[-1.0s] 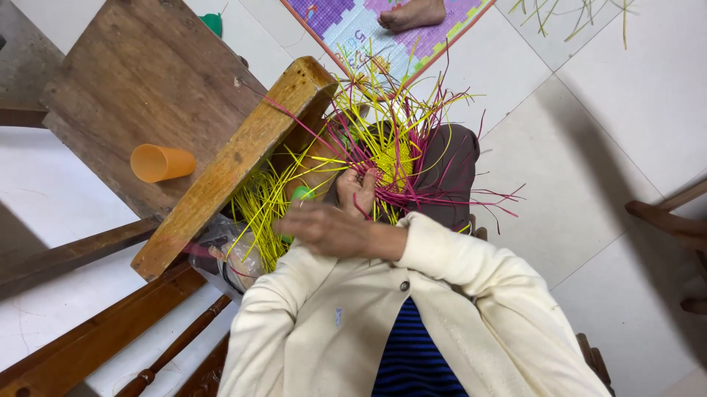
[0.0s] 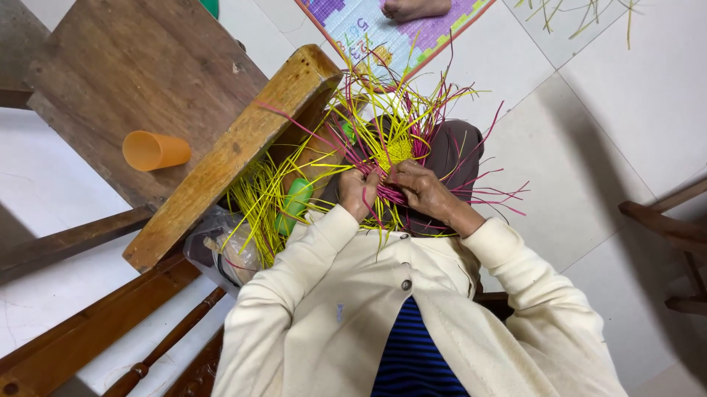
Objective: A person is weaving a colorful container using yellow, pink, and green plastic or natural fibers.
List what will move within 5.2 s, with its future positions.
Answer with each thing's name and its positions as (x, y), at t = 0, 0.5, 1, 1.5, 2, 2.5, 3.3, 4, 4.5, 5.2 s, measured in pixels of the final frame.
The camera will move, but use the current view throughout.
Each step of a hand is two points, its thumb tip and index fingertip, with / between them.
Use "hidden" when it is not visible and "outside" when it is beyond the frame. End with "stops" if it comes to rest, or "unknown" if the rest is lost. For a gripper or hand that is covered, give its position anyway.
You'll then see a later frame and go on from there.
left hand: (374, 174)/(378, 180) (375, 170)/(377, 173) (378, 172)/(382, 174) (382, 174)/(385, 175) (383, 168)/(383, 177) (386, 165)/(385, 174) (386, 166)/(387, 175) (382, 164)/(386, 166) (375, 160)/(371, 151) (378, 176)/(381, 175)
right hand: (395, 184)/(390, 185) (390, 175)/(387, 173) (385, 153)/(378, 132) (382, 159)/(372, 155) (397, 60)/(420, 24) outside/(418, 392) (411, 187)/(409, 187) (382, 169)/(380, 158) (355, 224)/(356, 228) (396, 176)/(400, 180)

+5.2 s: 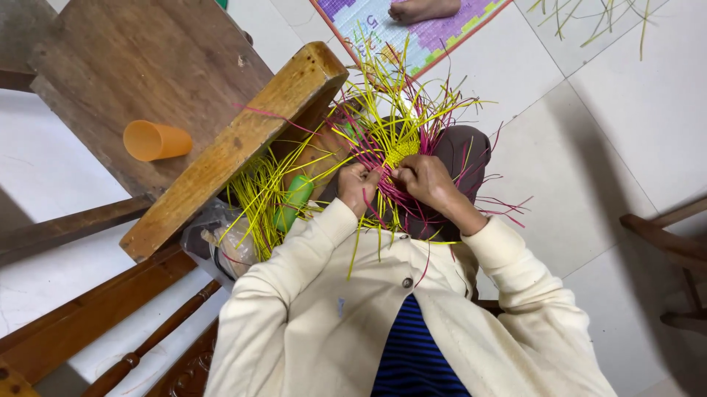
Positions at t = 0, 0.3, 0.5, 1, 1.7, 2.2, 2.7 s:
right hand: (396, 172)/(399, 176) (396, 178)/(403, 182) (394, 174)/(393, 178) (411, 117)/(395, 128) (386, 167)/(384, 164) (386, 151)/(384, 149) (404, 174)/(402, 174)

